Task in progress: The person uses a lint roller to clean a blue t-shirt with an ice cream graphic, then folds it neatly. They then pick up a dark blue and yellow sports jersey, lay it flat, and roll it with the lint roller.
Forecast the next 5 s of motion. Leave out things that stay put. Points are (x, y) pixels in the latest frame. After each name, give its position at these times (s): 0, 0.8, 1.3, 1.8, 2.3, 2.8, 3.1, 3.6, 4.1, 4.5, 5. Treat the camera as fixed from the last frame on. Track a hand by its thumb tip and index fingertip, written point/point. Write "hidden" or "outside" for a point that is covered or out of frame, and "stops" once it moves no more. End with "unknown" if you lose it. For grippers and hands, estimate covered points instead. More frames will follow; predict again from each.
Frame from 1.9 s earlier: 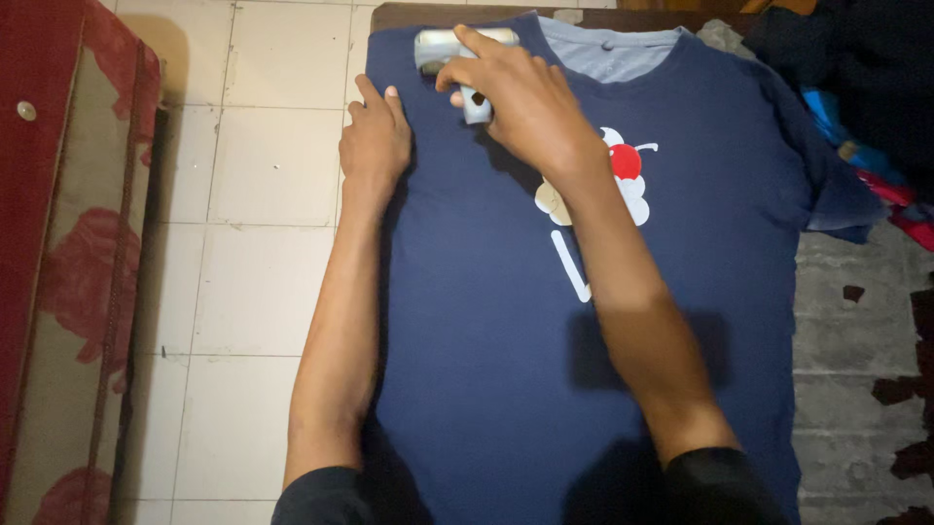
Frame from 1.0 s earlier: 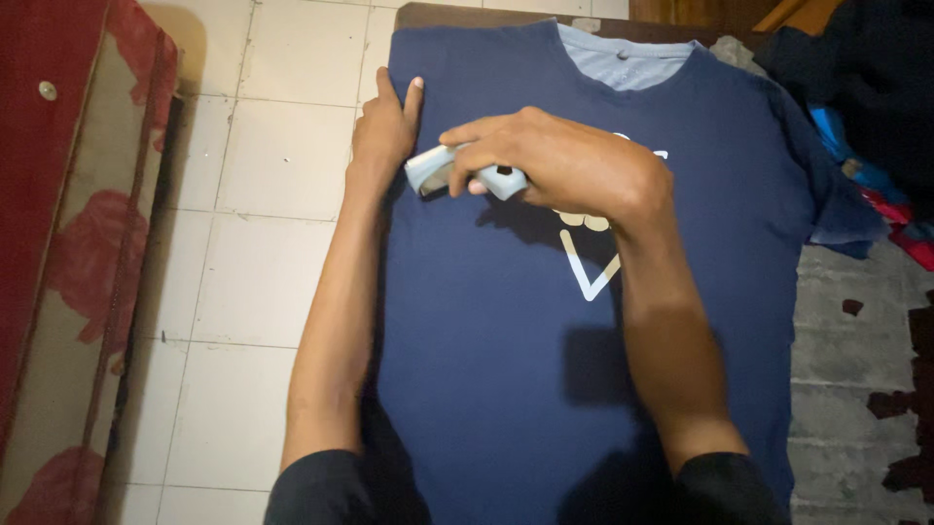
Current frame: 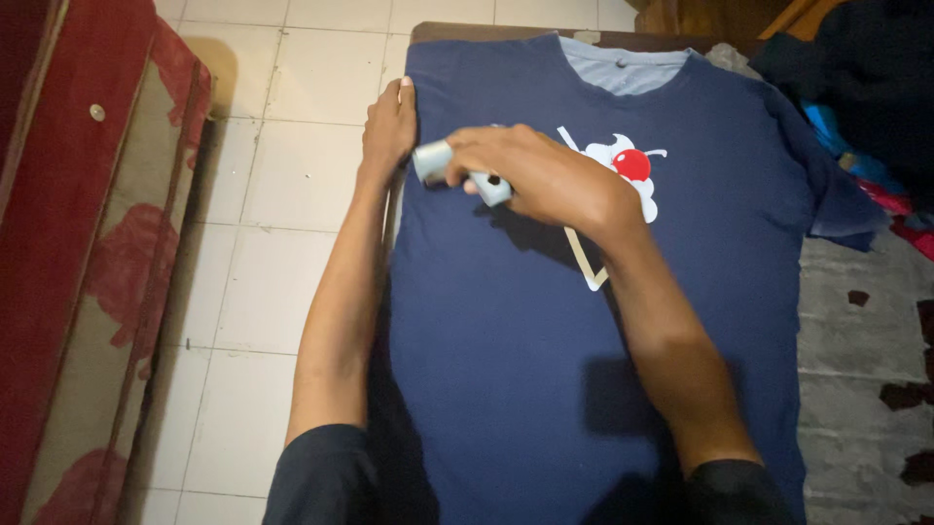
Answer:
light gray lint roller: (458, 163) (450, 185) (447, 190) (438, 216) (454, 268) (419, 250) (423, 251) (446, 297) (412, 295) (416, 337) (421, 313)
left hand: (405, 82)/(407, 87) (400, 206)/(392, 195) (404, 208)/(394, 199) (400, 207)/(396, 198) (397, 208)/(392, 198) (397, 206)/(392, 196) (399, 205)/(396, 196) (397, 206)/(395, 195) (397, 204)/(394, 195) (394, 201)/(391, 192) (402, 201)/(400, 190)
right hand: (493, 199)/(455, 178) (502, 229)/(437, 204) (472, 227)/(437, 210) (480, 252)/(437, 246) (492, 289)/(464, 294) (466, 280)/(444, 279) (478, 277)/(451, 272) (482, 335)/(458, 330) (461, 353)/(422, 347) (460, 391)/(422, 381) (438, 351)/(409, 343)

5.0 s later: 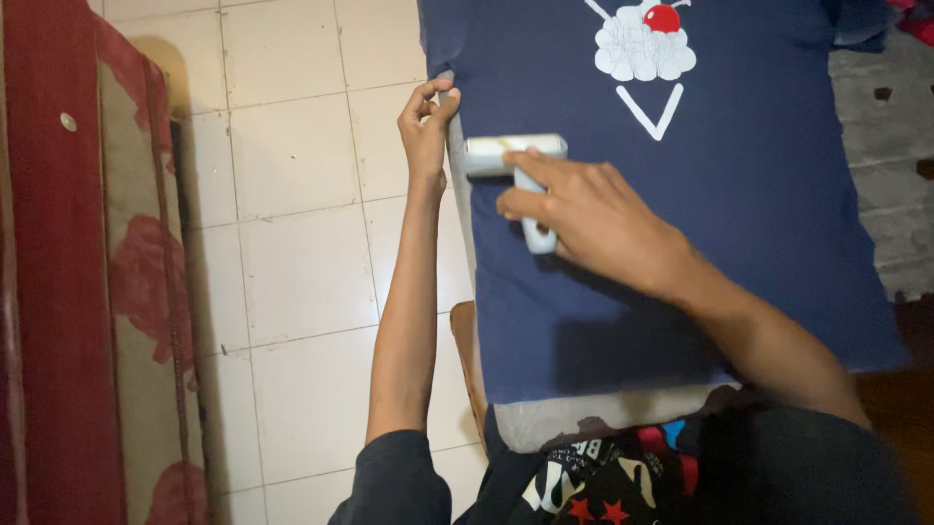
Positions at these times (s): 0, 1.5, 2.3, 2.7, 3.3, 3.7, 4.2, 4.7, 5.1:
light gray lint roller: (522, 174) (611, 258) (623, 311) (583, 320) (651, 282) (803, 167) (777, 148) (777, 202) (806, 209)
left hand: (456, 91)/(451, 82) (502, 149)/(502, 138) (509, 194)/(505, 194) (505, 197)/(502, 195) (521, 191)/(512, 188) (654, 159)/(651, 130) (677, 139)/(677, 108) (681, 150)/(681, 114) (684, 149)/(687, 116)
right hand: (541, 211)/(515, 205) (703, 264)/(689, 252) (683, 315)/(669, 310) (633, 325)/(622, 320) (697, 290)/(682, 283) (901, 127)/(892, 123) (890, 104)/(889, 91) (881, 134)/(866, 159) (924, 150)/(913, 173)

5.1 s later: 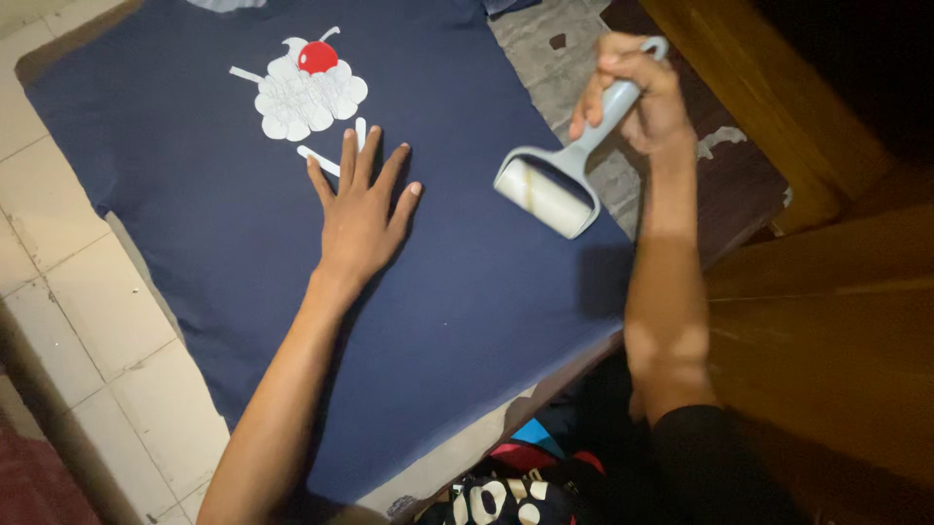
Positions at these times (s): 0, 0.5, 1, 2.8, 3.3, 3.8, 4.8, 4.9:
light gray lint roller: (566, 166) (593, 140) (665, 212) hidden hidden (473, 29) (538, 20) (518, 30)
left hand: (417, 188)/(404, 148) (453, 199)/(451, 168) (467, 210)/(476, 181) (409, 179)/(393, 146) (408, 179)/(393, 145) (401, 178)/(384, 146) stops
right hand: (621, 56)/(629, 81) (719, 27)/(694, 56) (752, 124)/(746, 157) unknown

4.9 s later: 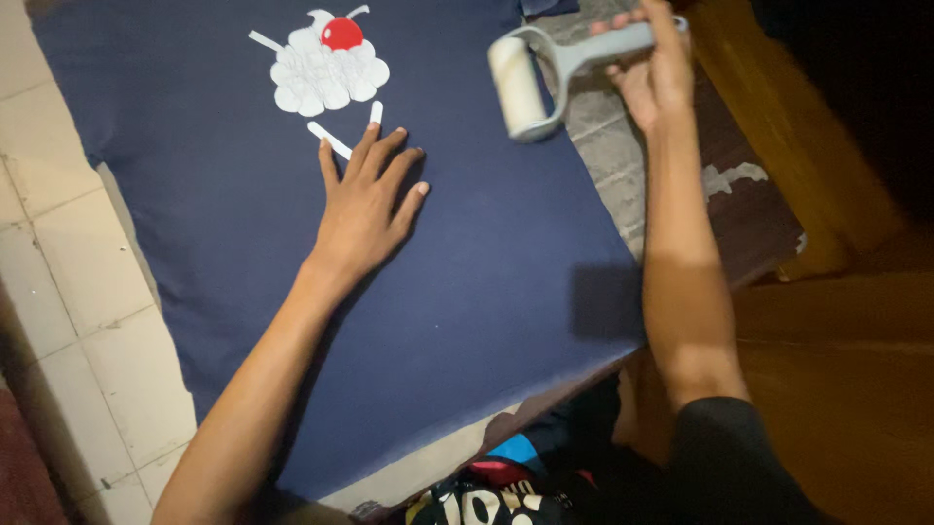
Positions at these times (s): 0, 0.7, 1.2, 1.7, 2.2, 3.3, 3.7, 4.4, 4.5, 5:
light gray lint roller: (558, 70) (565, 67) (536, 49) (552, 37) (549, 44) (503, 104) (500, 106) (492, 107) (506, 104) (527, 96)
right hand: outside/(636, 17) outside/(646, 13) outside outside outside (633, 6)/(593, 47) (620, 6)/(587, 54) (601, 4)/(576, 55) outside/(587, 43) outside/(596, 33)

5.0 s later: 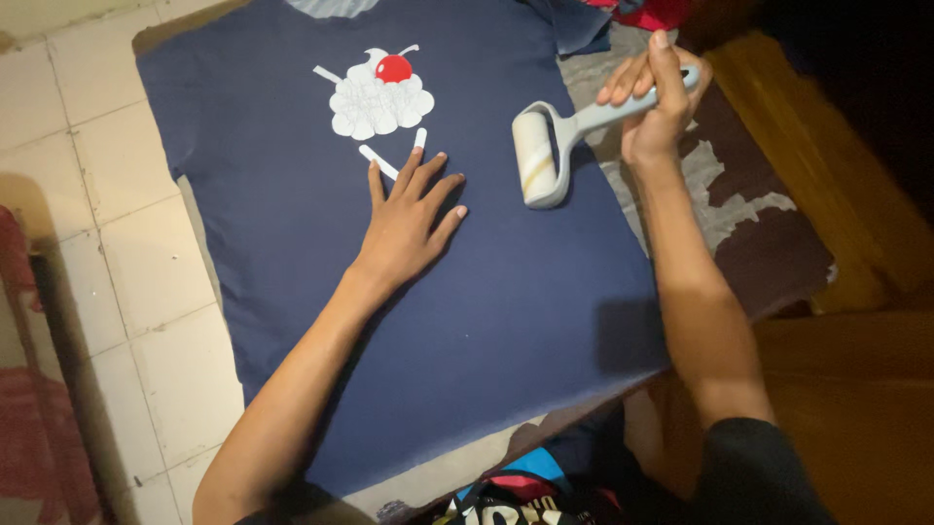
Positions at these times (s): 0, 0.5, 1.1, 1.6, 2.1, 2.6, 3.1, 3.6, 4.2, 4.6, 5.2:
light gray lint roller: (566, 137) (558, 126) (509, 112) (498, 139) (505, 139) (511, 146) (510, 118) (518, 127) (512, 126) (502, 113) (506, 114)
left hand: (461, 212)/(457, 180) (460, 211)/(455, 179) (458, 212)/(453, 179) (458, 213)/(446, 176) (460, 206)/(427, 160) stops
right hand: (655, 40)/(638, 86) (656, 31)/(629, 80) (562, 123)/(556, 105) (505, 202)/(526, 151) (496, 205)/(527, 161) (492, 197)/(526, 168) (494, 162)/(521, 160) (505, 148)/(522, 157) (501, 150)/(516, 158) (498, 146)/(513, 156) (497, 146)/(511, 152)

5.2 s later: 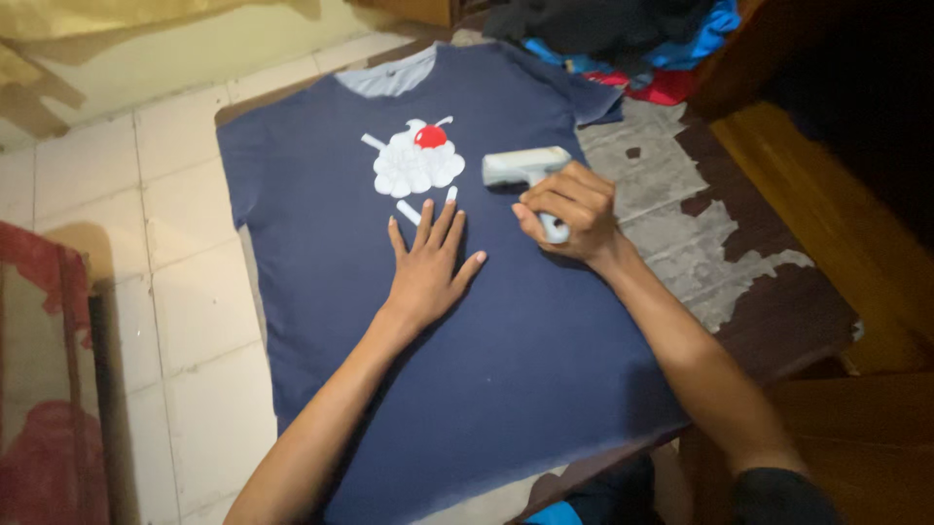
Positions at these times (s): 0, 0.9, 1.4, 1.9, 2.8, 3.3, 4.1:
light gray lint roller: (533, 178) (541, 195) (517, 170) (522, 180) (517, 161) (526, 186) (534, 180)
right hand: (524, 205)/(536, 211) (519, 232)/(544, 220) (502, 234)/(525, 207) (506, 236)/(527, 202) (499, 214)/(520, 200) (505, 211)/(526, 210) (522, 195)/(532, 202)

